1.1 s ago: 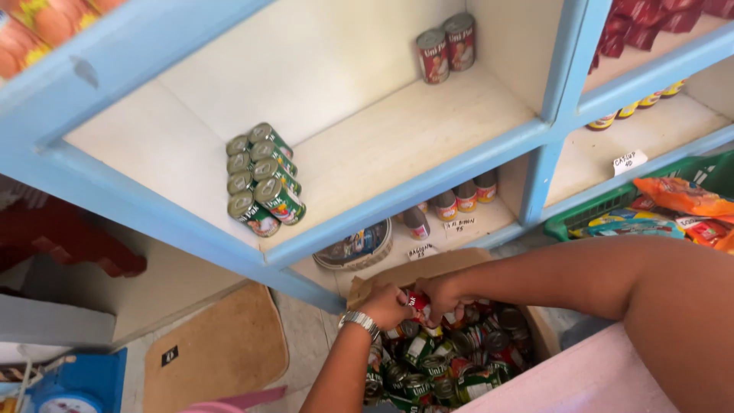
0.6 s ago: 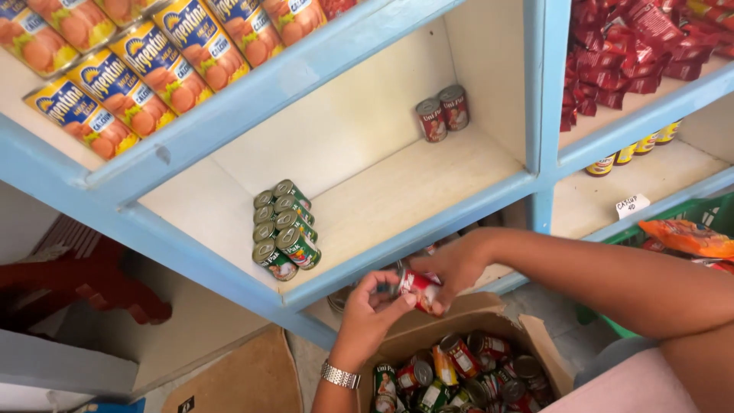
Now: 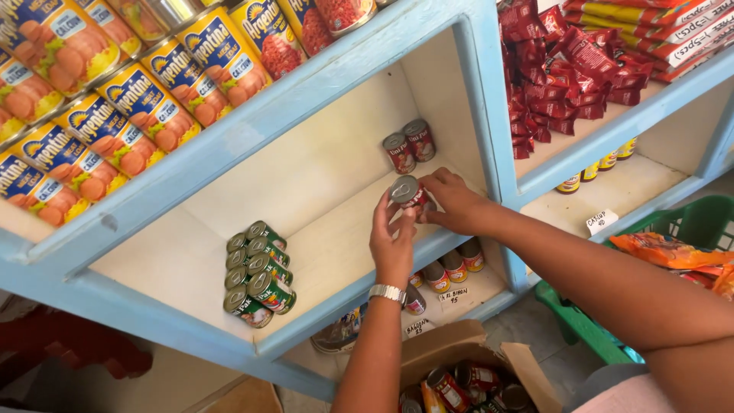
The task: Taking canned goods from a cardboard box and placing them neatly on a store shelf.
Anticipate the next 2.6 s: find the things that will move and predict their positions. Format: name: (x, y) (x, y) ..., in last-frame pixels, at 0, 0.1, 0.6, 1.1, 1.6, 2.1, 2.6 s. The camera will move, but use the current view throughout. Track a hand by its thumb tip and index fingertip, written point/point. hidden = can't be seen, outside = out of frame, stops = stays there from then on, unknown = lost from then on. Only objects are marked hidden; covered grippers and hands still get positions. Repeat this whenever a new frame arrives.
red Uni Pak can: (409, 196) (420, 188) (433, 183) (442, 169) (454, 152) (445, 143) (441, 140)
left hand: (411, 209)/(390, 188) (421, 200)/(399, 179) (431, 202)/(412, 175) (431, 200)/(427, 175) (449, 203)/(445, 165) (446, 195)/(440, 155) (446, 183)/(438, 154)
right hand: (421, 220)/(418, 185) (428, 210)/(428, 181) (444, 197)/(445, 162) (445, 202)/(443, 186) (453, 197)/(450, 175) (450, 193)/(448, 160) (448, 194)/(442, 171)

